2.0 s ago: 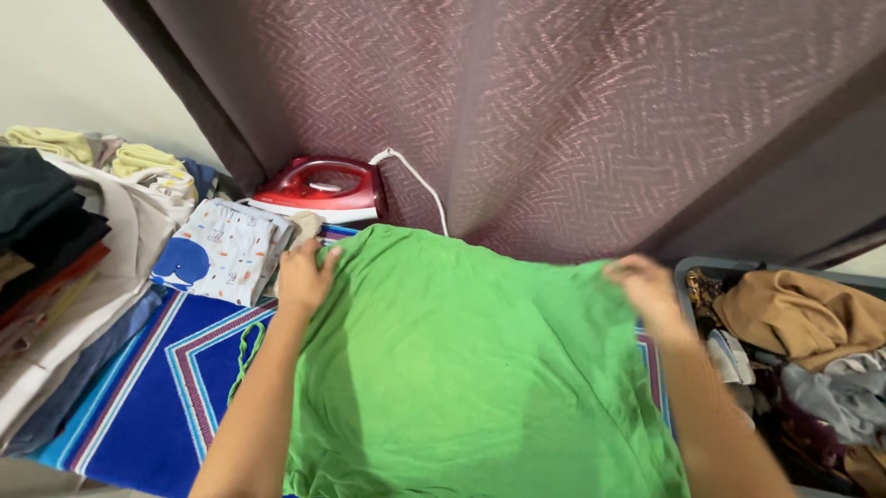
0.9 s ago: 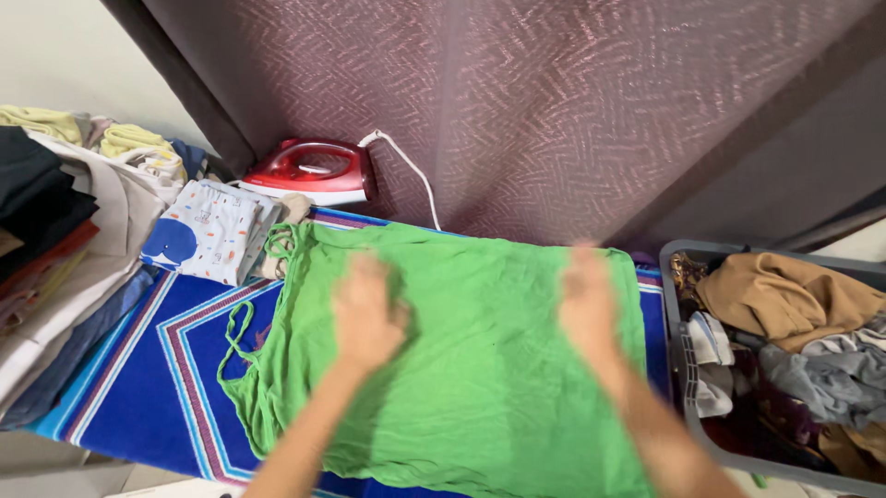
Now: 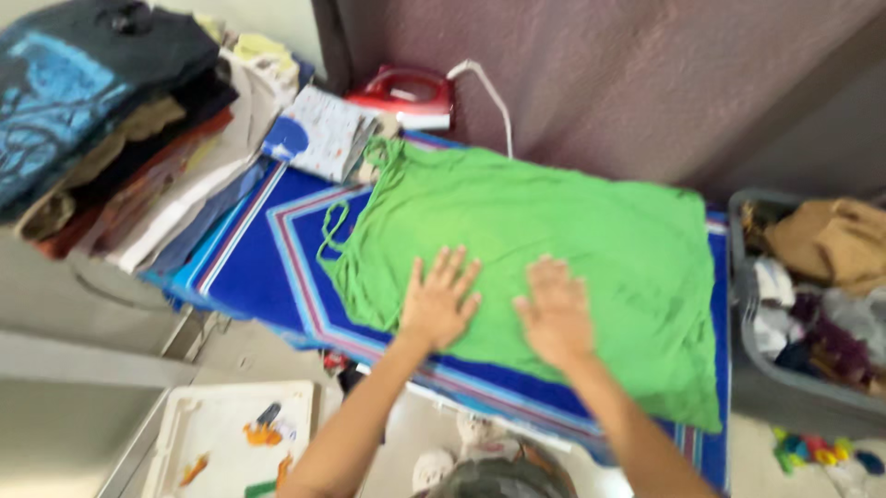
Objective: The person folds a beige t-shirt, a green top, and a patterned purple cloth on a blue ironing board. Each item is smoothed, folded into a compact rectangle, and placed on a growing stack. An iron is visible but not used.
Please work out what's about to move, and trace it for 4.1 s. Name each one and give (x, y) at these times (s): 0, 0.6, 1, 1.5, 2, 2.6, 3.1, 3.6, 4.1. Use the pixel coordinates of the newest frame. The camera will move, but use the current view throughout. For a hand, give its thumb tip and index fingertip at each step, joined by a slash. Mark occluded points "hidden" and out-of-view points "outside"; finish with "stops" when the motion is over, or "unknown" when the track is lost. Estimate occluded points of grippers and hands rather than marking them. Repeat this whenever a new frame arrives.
green strappy top: (533, 277) (514, 277) (515, 267) (524, 243) (522, 236) (532, 234) (527, 236) (531, 235) (525, 241)
left hand: (478, 299)/(476, 262) (354, 347)/(366, 327) (354, 316)/(361, 306) (401, 236)/(383, 213) (396, 221)/(376, 214) (411, 226)/(410, 204) (405, 245)/(400, 210) (504, 260)/(501, 223) (381, 275)/(393, 235)
right hand: (519, 303)/(536, 267) (665, 422)/(667, 392) (682, 398)/(687, 382) (675, 286)/(692, 282) (690, 279)/(699, 273) (578, 263)/(594, 233) (595, 276)/(614, 241) (510, 272)/(514, 238) (633, 314)/(638, 260)

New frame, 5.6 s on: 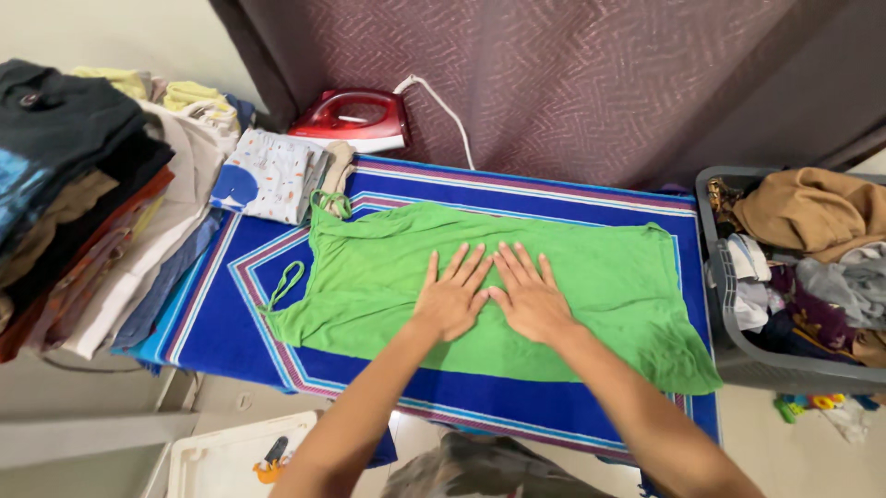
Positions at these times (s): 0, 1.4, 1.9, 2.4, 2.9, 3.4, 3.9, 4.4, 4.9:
green strappy top: (498, 293) (514, 302) (510, 301) (506, 310) (503, 325) (488, 322) (493, 318) (484, 314) (483, 314)
left hand: (483, 292)/(485, 257) (403, 227)/(392, 223) (394, 206)/(393, 193) (350, 253)/(360, 233) (339, 308)/(351, 270) (270, 292)/(255, 262) (466, 292)/(461, 253) (350, 277)/(335, 243) (425, 286)/(419, 250)
right hand: (498, 290)/(502, 254) (682, 206)/(673, 213) (678, 224)/(665, 219) (700, 275)/(692, 269) (696, 330)/(680, 322) (586, 311)/(601, 280) (471, 295)/(481, 260) (610, 297)/(644, 269) (522, 305)/(545, 267)

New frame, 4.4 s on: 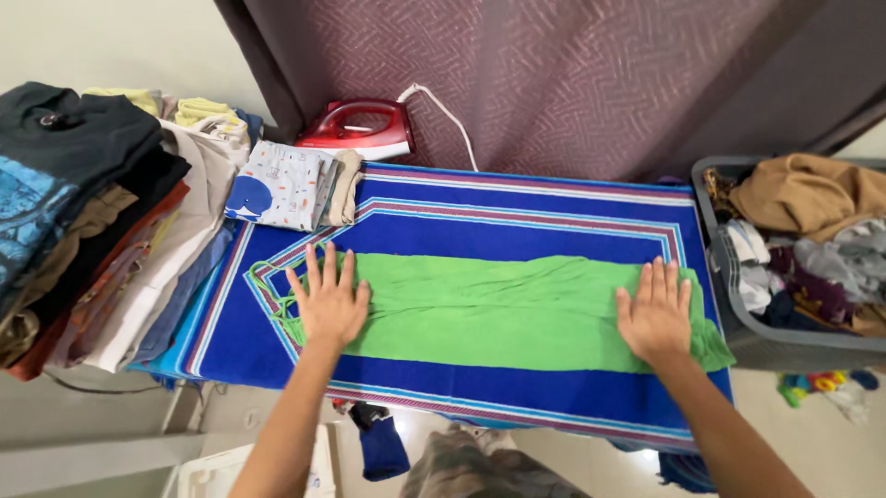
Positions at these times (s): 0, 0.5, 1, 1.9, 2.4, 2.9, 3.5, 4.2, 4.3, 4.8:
green strappy top: (498, 313) (497, 312) (499, 322) (498, 315) (509, 321) (522, 323) (535, 320) (570, 311) (586, 312) (616, 317)
left hand: (364, 283)/(347, 251) (438, 288)/(430, 253) (257, 298)/(226, 303) (215, 300)/(199, 304) (338, 264)/(333, 260) (426, 304)/(406, 261) (353, 289)/(342, 294) (459, 288)/(467, 255) (484, 296)/(491, 259) (528, 293)/(517, 254)
right hand: (620, 289)/(650, 260) (536, 301)/(555, 263) (618, 309)/(643, 280) (618, 304)/(634, 277) (618, 303)/(634, 277) (612, 305)/(629, 273) (421, 328)/(424, 287) (545, 287)/(538, 269) (590, 289)/(583, 270) (695, 313)/(704, 297)

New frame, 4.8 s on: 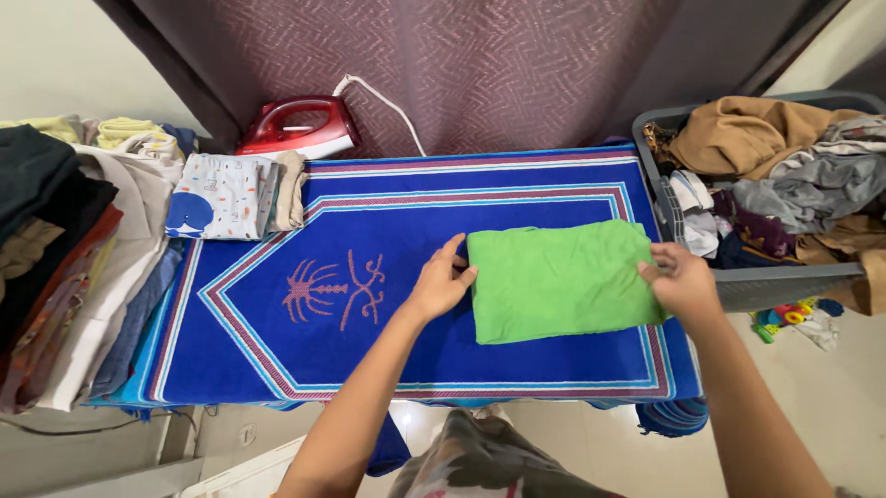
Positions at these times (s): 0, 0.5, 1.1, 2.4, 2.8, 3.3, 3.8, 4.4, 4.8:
green strappy top: (565, 281) (545, 277) (420, 277) (434, 270) (441, 262) (456, 265) (459, 257) (464, 272) (451, 255)
left hand: (475, 268)/(462, 232) (470, 263)/(460, 243) (332, 292)/(298, 272) (360, 310)/(336, 268) (368, 284)/(348, 243) (440, 234)/(428, 183) (453, 280)/(426, 237) (480, 312)/(423, 239) (471, 307)/(404, 250)
right hand: (640, 266)/(650, 249) (596, 257)/(612, 247) (466, 243)/(483, 216) (393, 272)/(396, 244) (418, 288)/(411, 265) (465, 237)/(467, 226) (497, 237)/(480, 216) (453, 251)/(463, 217) (466, 260)/(492, 224)

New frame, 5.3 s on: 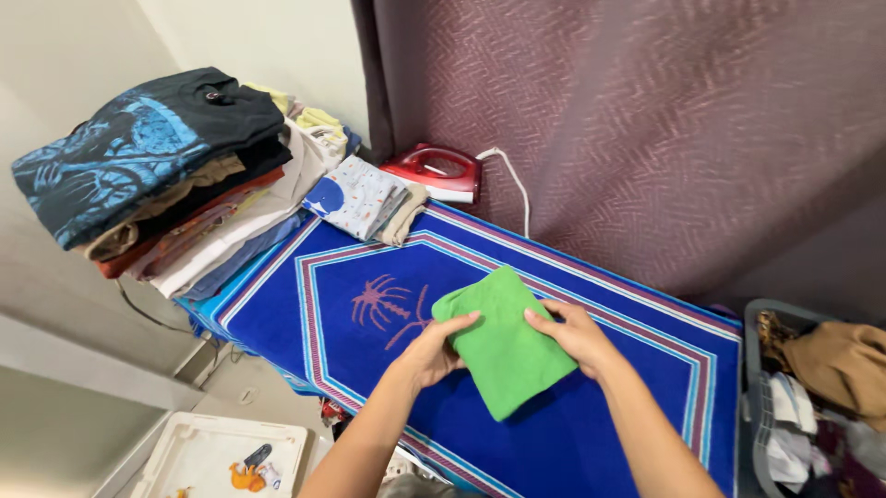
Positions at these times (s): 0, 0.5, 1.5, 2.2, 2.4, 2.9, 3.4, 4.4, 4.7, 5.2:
green strappy top: (505, 340) (382, 287) (321, 266) (315, 255) stops
purple floral cloth: (847, 445) (847, 445) (847, 445) (847, 445) (847, 445) (847, 445) (847, 445) (847, 445) (847, 445) outside
left hand: (474, 317)/(486, 313) (338, 276)/(361, 268) (322, 248)/(298, 218) (407, 259)/(393, 234) (486, 286)/(477, 261) (743, 429)/(770, 396) (760, 467)/(799, 462) (750, 461)/(788, 459) stops
right hand: (527, 314)/(521, 311) (416, 257)/(406, 262) (352, 255)/(361, 251) (504, 283)/(500, 279) (617, 316)/(613, 313) (772, 473)/(757, 475) (824, 392)/(812, 375) outside/(754, 483) (765, 484)/(749, 466) (848, 425)/(855, 407)

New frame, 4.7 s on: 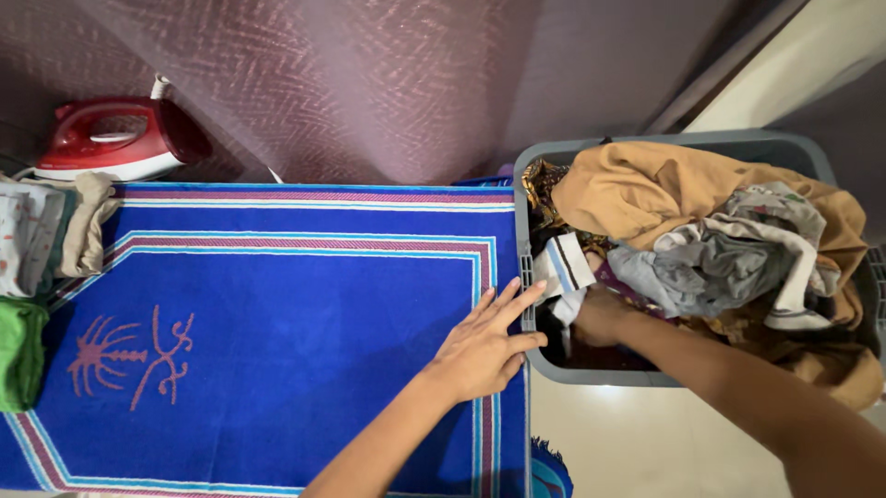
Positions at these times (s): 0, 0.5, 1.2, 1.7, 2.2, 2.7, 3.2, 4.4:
purple floral cloth: (626, 290) (721, 258) (628, 288) (628, 288) (641, 278) (713, 210) (704, 150) (837, 97)
black sock: (550, 329) (550, 329) (550, 329) (550, 329) (550, 329) (550, 329) (473, 250) (589, 302)
left hand: (513, 363)/(544, 346) (513, 362)/(543, 349) (512, 359)/(545, 347) (512, 360)/(547, 344) (515, 356)/(548, 335) (513, 348)/(543, 319) (515, 310)/(523, 260) (599, 327)/(607, 269)
right hand: (586, 332)/(573, 320) (627, 255)/(632, 233) (624, 319)/(603, 308) (642, 304)/(658, 263) (649, 273)/(653, 257) outside outside outside

